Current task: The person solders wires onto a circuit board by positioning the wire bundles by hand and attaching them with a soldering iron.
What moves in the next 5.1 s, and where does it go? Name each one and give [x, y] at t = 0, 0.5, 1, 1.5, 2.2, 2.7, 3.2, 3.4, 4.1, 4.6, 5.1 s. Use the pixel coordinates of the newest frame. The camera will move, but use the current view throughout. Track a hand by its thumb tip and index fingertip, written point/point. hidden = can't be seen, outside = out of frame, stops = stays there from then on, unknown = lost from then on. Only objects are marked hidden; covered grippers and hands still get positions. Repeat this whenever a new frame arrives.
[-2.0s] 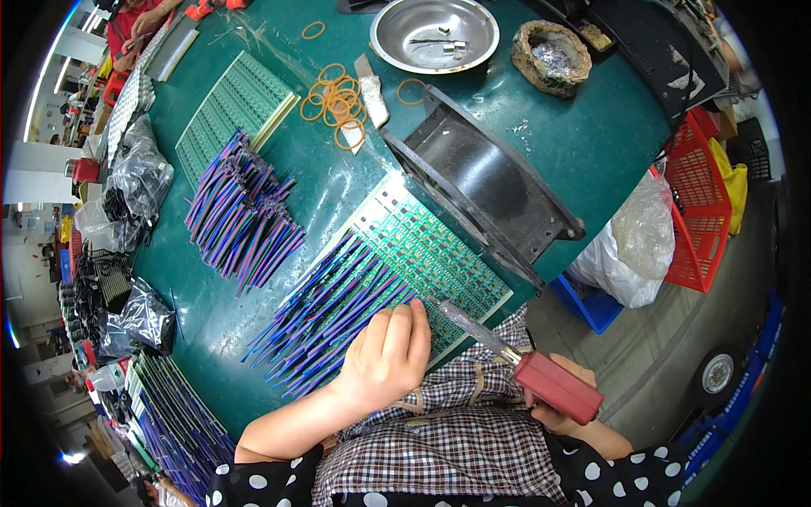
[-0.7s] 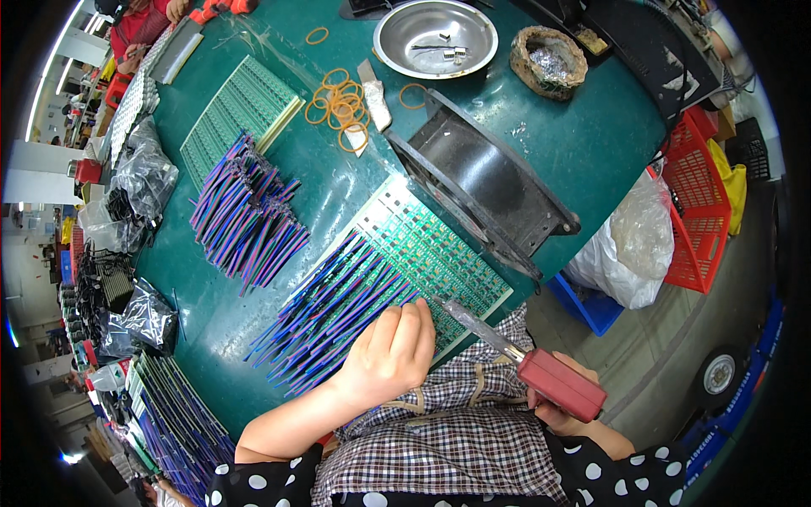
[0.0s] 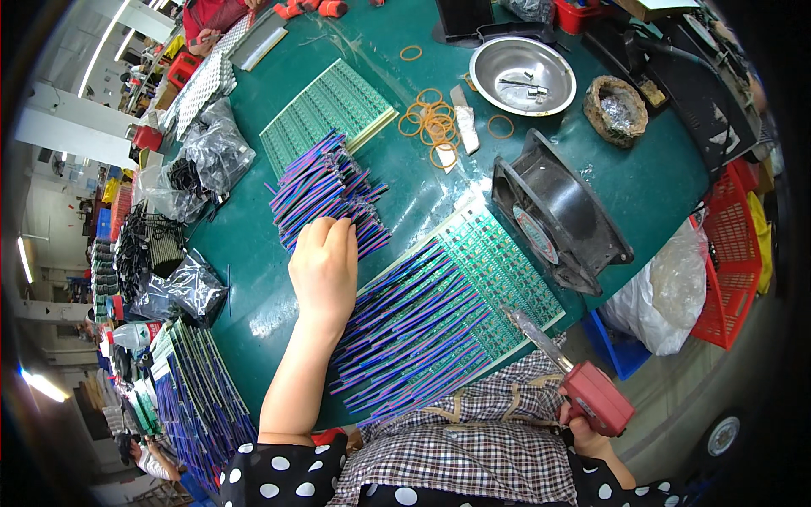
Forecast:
red-handled soldering gun: [582, 383] [581, 385] [580, 385] [582, 390] [572, 394] [563, 397] [565, 399] [571, 400] [590, 391] [587, 388] [582, 394]
blue and pink ribbon wire: hidden [331, 241] [336, 250] [478, 311] [474, 316] [473, 316] [473, 316] [473, 316] hidden hidden hidden
left hand: [348, 230]/[345, 225] [343, 228]/[341, 221] [352, 237]/[349, 232] [472, 335]/[481, 322] [469, 342]/[484, 315] [474, 338]/[482, 318] [471, 339]/[484, 319] [471, 340]/[484, 319] [478, 342]/[486, 320] [372, 253]/[370, 245] [360, 244]/[359, 237]
right hand: [559, 414]/[581, 374] [553, 416]/[574, 382] [553, 419]/[571, 387] [553, 423]/[570, 389] [549, 436]/[576, 379] [541, 434]/[568, 391] [551, 437]/[567, 394] [553, 439]/[565, 399] [571, 434]/[579, 385] [569, 429]/[583, 377] [554, 423]/[570, 394]

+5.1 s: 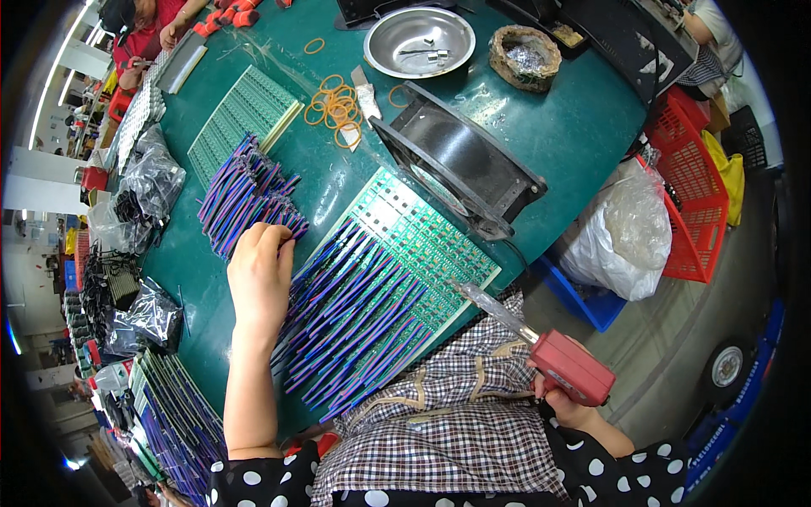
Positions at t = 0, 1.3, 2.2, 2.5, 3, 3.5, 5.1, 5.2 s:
red-handled soldering gun: [553, 354] [536, 359] [551, 353] [548, 352] [547, 356] [540, 360] stops
blue and pink ribbon wire: [285, 240] [417, 293] [364, 291] [361, 294] [414, 297] stops
left hand: [285, 241]/[283, 234] [409, 329]/[423, 294] [384, 292]/[382, 289] [384, 292]/[385, 289] [416, 325]/[426, 301] [415, 323]/[422, 296] [419, 327]/[426, 302] [419, 328]/[426, 302]
right hand: [529, 388]/[538, 356] [517, 403]/[543, 342] [530, 393]/[540, 352] [528, 395]/[539, 353] [529, 398]/[543, 353] [521, 410]/[545, 343] [528, 410]/[541, 356] [528, 410]/[540, 356]

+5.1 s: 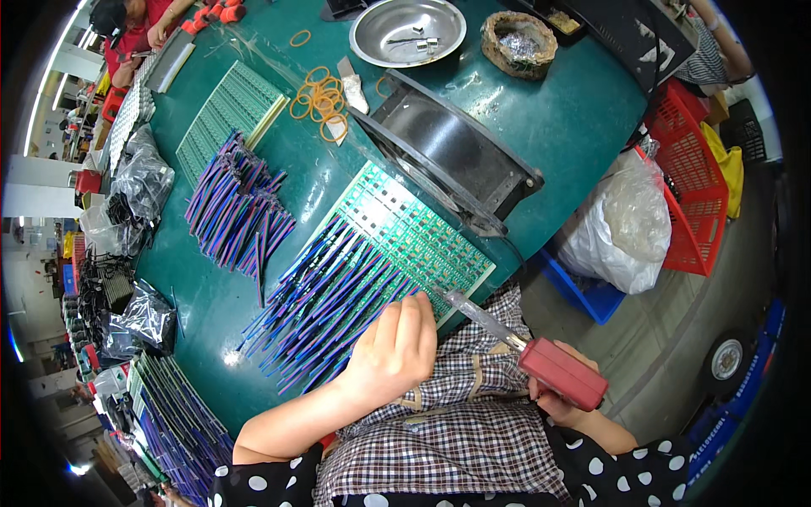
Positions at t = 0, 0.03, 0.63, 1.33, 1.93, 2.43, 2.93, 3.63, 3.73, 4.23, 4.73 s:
red-handled soldering gun: [541, 360] [539, 360] [539, 350] [556, 336] [554, 347] [545, 357] [535, 361] [534, 367] [541, 368] [534, 367] [533, 370]
blue and pink ribbon wire: hidden hidden hidden [259, 253] [417, 308] [416, 296] stops
left hand: [412, 321]/[419, 295] [412, 322]/[419, 296] [409, 316]/[415, 290] [263, 248]/[252, 242] [415, 333]/[425, 314] [414, 322]/[424, 295] [418, 321]/[423, 297] [417, 320]/[423, 296] [417, 321]/[423, 296] [420, 321]/[423, 301] [421, 321]/[430, 299]
right hand: [525, 406]/[539, 350] [525, 406]/[538, 349] [522, 403]/[536, 346] [545, 389]/[553, 325] [529, 382]/[538, 352] [529, 403]/[541, 350] [525, 401]/[532, 365] [523, 413]/[542, 356] [522, 412]/[538, 359] [521, 401]/[536, 365] [517, 414]/[538, 359]

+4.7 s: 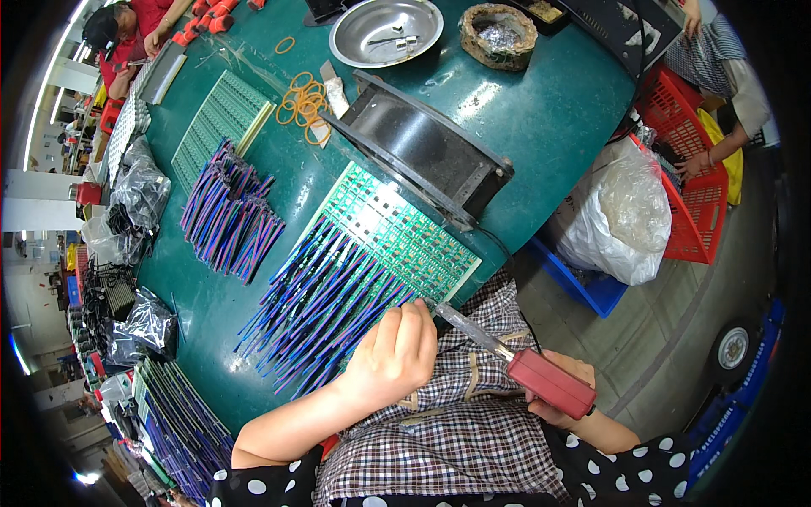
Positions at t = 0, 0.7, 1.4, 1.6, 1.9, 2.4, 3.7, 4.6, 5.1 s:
red-handled soldering gun: [528, 369] [564, 340] [558, 343] [554, 345] [558, 348] [549, 361] [541, 366] [540, 370] [568, 346]
blue and pink ribbon wire: hidden hidden [239, 239] [229, 248] [420, 306] [412, 304] [414, 307] [415, 306] hidden
left hand: [411, 323]/[418, 300] [418, 339]/[420, 313] [257, 227]/[256, 225] [240, 239]/[239, 235] [418, 324]/[419, 309] [413, 330]/[420, 303] [411, 336]/[421, 307] [417, 329]/[424, 305] [429, 340]/[430, 314]
right hand: [513, 414]/[533, 358] [551, 391]/[556, 332] [544, 392]/[551, 339] [531, 384]/[537, 355] [534, 385]/[542, 356] [530, 396]/[540, 359] [527, 410]/[541, 355] [520, 411]/[541, 359] [561, 397]/[552, 358]

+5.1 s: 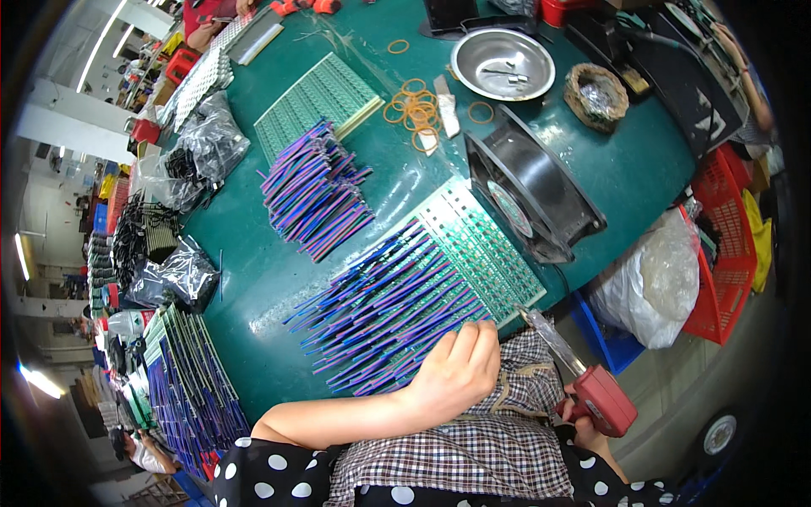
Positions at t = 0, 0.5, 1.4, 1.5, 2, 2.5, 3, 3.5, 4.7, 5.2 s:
red-handled soldering gun: [590, 383] [602, 366] [592, 456] [614, 448] [603, 419] [576, 375] [569, 346] [572, 353] [561, 344] [560, 353]
green circuit board panel with attached wires: [440, 264] [440, 264] [440, 264] [440, 264] [440, 264] [440, 264] [442, 260] [442, 264] [435, 321] [435, 321]
blue and pink ribbon wire: hidden hidden hidden hidden hidden hidden hidden hidden [376, 274] [401, 259]
left hand: [478, 350]/[486, 326] outside unknown
right hand: [576, 426]/[572, 392] [569, 427]/[570, 386] [565, 482]/[581, 447] [567, 460]/[579, 429] [580, 449]/[604, 412] [543, 410]/[568, 370] [543, 388]/[563, 350] [556, 396]/[564, 356] [532, 380]/[552, 340] [527, 385]/[552, 346]

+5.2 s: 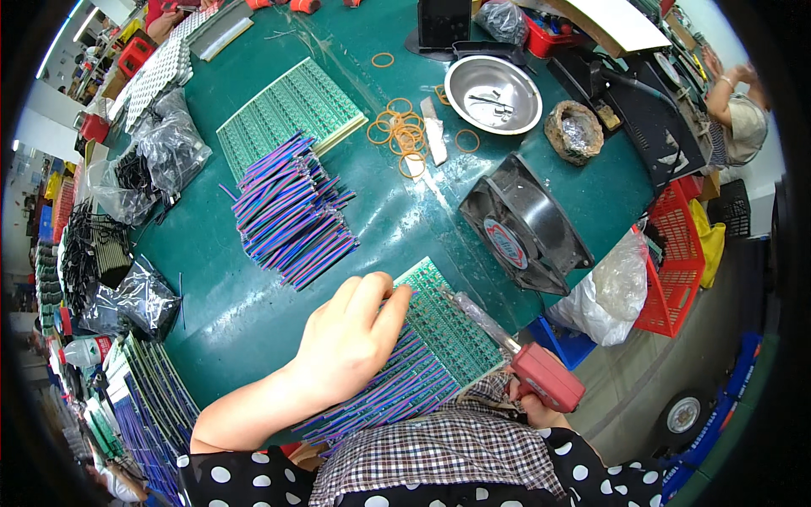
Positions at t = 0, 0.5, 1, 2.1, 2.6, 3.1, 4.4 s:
red-handled soldering gun: [530, 361] [525, 348] [517, 343] [514, 349] [515, 349] [506, 347] [526, 342]
blue and pink ribbon wire: [392, 293] [393, 275] [394, 273] [393, 274] [393, 274] [392, 274] hidden
left hand: [392, 319]/[405, 291] [389, 298]/[396, 275] [387, 300]/[395, 270] [388, 295]/[394, 273] [389, 294]/[394, 273] [389, 294]/[394, 273] [378, 296]/[383, 269]
right hand: [502, 392]/[521, 356] [502, 384]/[516, 338] [493, 387]/[511, 333] [502, 377]/[505, 349] [494, 393]/[509, 338] [495, 380]/[498, 355] [512, 385]/[523, 333]

